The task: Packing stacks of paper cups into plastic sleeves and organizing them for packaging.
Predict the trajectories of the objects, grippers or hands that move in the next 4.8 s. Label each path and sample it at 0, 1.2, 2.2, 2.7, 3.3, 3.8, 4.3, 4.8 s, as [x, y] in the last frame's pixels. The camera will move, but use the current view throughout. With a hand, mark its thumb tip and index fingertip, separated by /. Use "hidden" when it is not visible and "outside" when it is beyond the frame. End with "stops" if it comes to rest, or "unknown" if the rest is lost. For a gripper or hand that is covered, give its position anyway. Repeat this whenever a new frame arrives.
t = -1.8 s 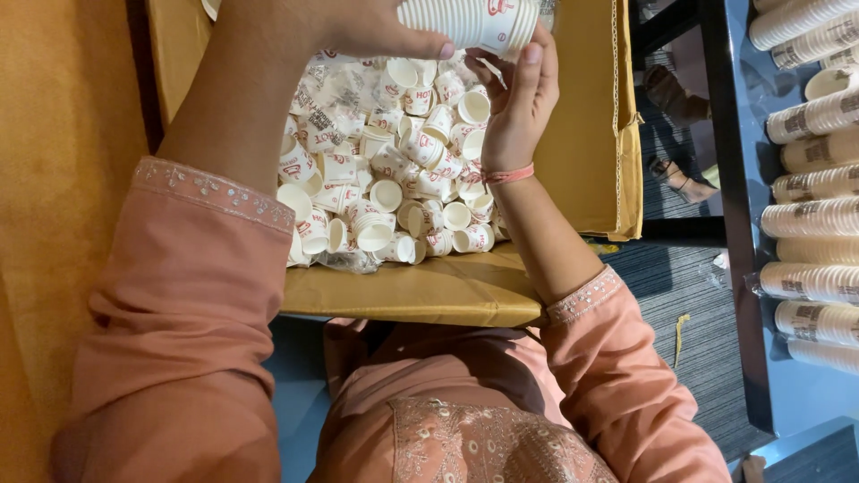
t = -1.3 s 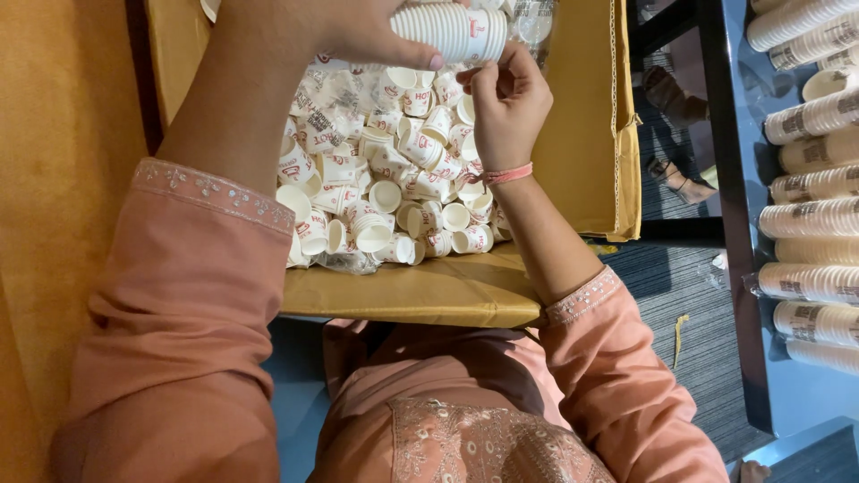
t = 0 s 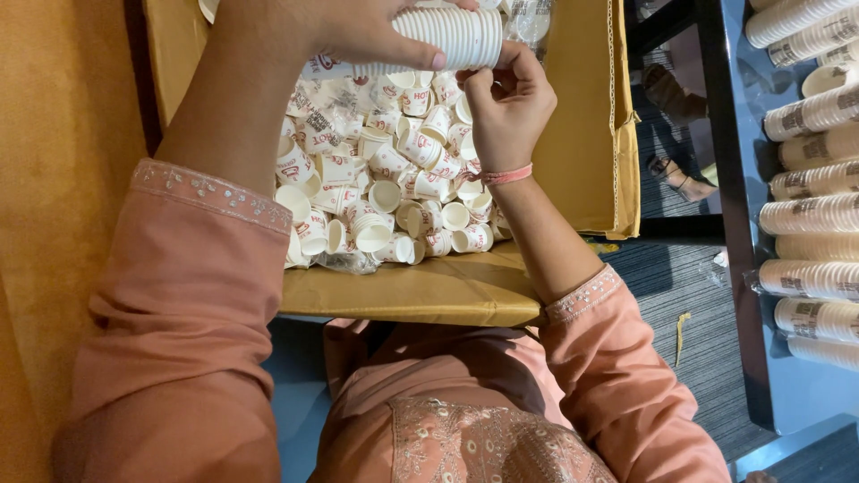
tall stack of white paper cups: [407, 42] [415, 51] [396, 23] [603, 108] [682, 226] [687, 227] [655, 287] [855, 381]
clear printed plastic sleeve: [528, 21] [528, 21] [527, 41] [719, 125] [695, 181] [688, 229] [659, 161] [668, 165]
left hand: [438, 65]/[440, 7] [450, 83]/[464, 9] outside [616, 60]/outside [651, 164]/[663, 129] [639, 159]/[634, 106] [622, 193]/[617, 176] [578, 185]/[591, 161]
right hand: [480, 64]/[480, 55] [487, 74]/[483, 47] [497, 90]/[513, 65] [655, 186]/[701, 157] [628, 228]/[648, 223] [549, 285]/[651, 249] [549, 277]/[612, 233] [753, 327]/[798, 323]

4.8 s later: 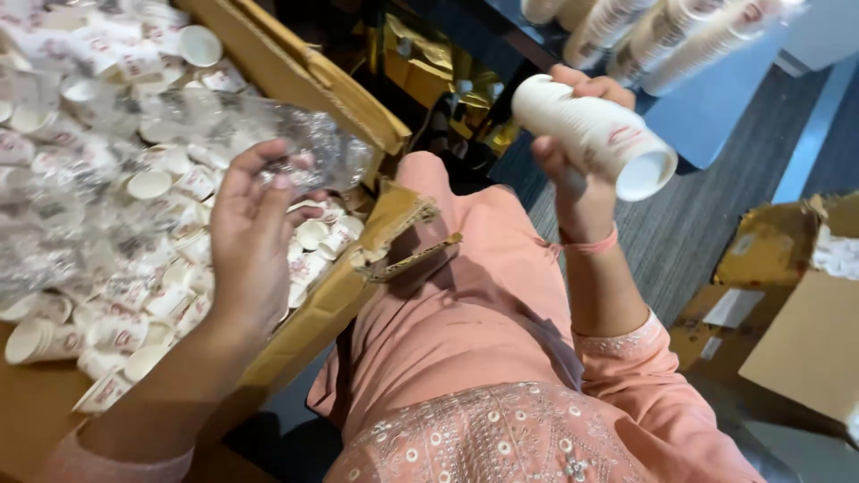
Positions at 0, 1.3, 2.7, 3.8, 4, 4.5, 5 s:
tall stack of white paper cups: [593, 131] [760, 126] [760, 126] [760, 126] [822, 121] [828, 111] [614, 190]
clear printed plastic sleeve: [262, 137] [495, 244] [745, 255] [767, 147] [761, 144] [760, 133] [564, 197]
left hand: [294, 181]/[291, 150] [536, 264]/[544, 236] [729, 154]/[740, 166] [698, 145]/[690, 138] [682, 148]/[687, 131] [719, 177]/[730, 113] [566, 261]/[569, 234]
right hand: [538, 140]/[579, 94] [549, 261]/[548, 210] [824, 190]/[816, 179] [738, 155]/[750, 149] [723, 151]/[739, 146] [716, 171]/[719, 161] [572, 253]/[594, 268]

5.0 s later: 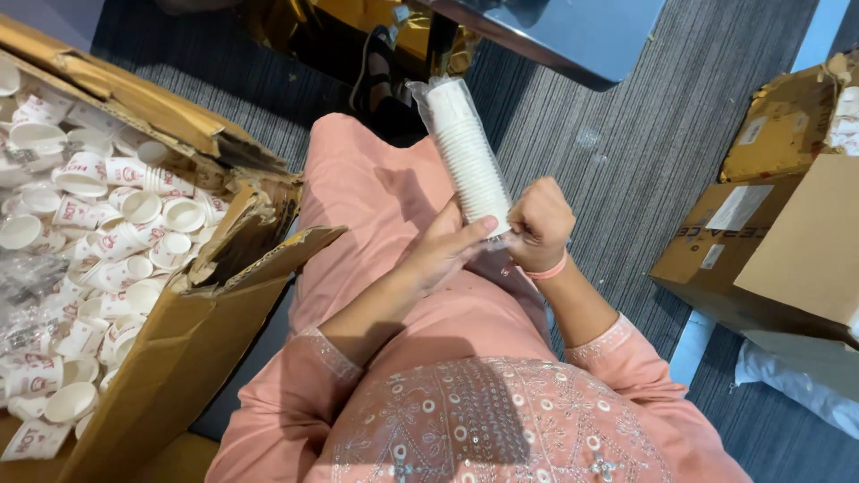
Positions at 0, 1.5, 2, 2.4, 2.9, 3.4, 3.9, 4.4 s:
tall stack of white paper cups: [467, 161] [207, 355] [248, 339] [252, 341] [290, 334] [269, 343] [276, 328] [260, 339]
clear printed plastic sleeve: [464, 156] [319, 299] [333, 298] [346, 301] [361, 305] [343, 308] [359, 285] [350, 287]
left hand: [489, 224]/[493, 189] [344, 326]/[313, 268] [363, 318]/[337, 294] [367, 328]/[330, 281] [376, 333]/[342, 298] [366, 345]/[341, 293] [369, 326]/[353, 263] [360, 327]/[321, 243]
right hand: [494, 213]/[520, 224] [342, 332]/[315, 307] [342, 339]/[330, 302] [352, 303]/[350, 267] [358, 319]/[352, 287] [351, 331]/[351, 317] [366, 281]/[377, 283] [368, 265]/[366, 262]

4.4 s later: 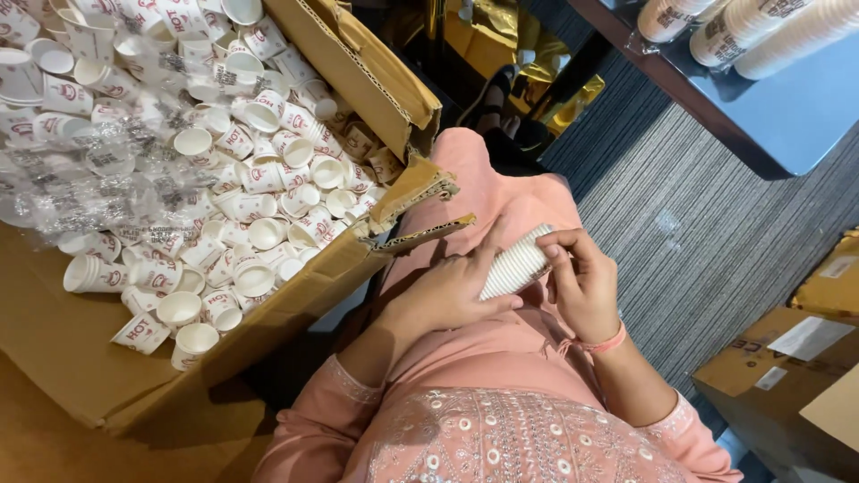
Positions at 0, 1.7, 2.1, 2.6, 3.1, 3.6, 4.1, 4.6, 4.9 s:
short stack of white paper cups: hidden hidden hidden hidden [334, 146] [489, 206] [535, 228] [533, 242] [546, 232]
left hand: [513, 302]/[502, 213] [253, 188]/[231, 127] [308, 159]/[292, 124] [290, 182]/[275, 163] [334, 155]/[336, 134] [478, 238]/[475, 185] [481, 232]/[488, 164] [494, 252]/[513, 192] [488, 232]/[505, 174]
right hand: [549, 246]/[543, 243] [785, 158]/[816, 143] [580, 221]/[607, 192] [531, 247]/[538, 221] [529, 247]/[534, 224] [467, 255]/[516, 176] [510, 252]/[547, 207] [515, 273]/[550, 234] [537, 260]/[582, 220]

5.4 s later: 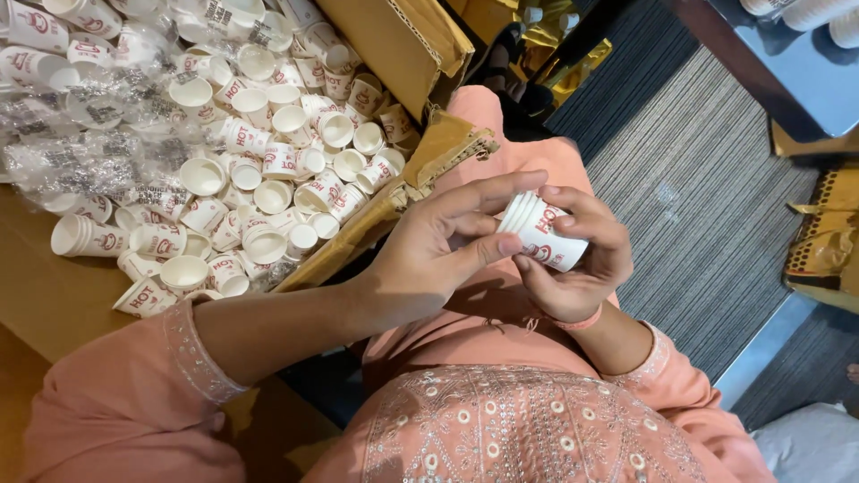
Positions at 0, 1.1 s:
short stack of white paper cups: [544, 232] [609, 211]
left hand: [513, 244]/[534, 175] [426, 103]/[445, 87]
right hand: [517, 255]/[567, 224] [581, 244]/[651, 157]

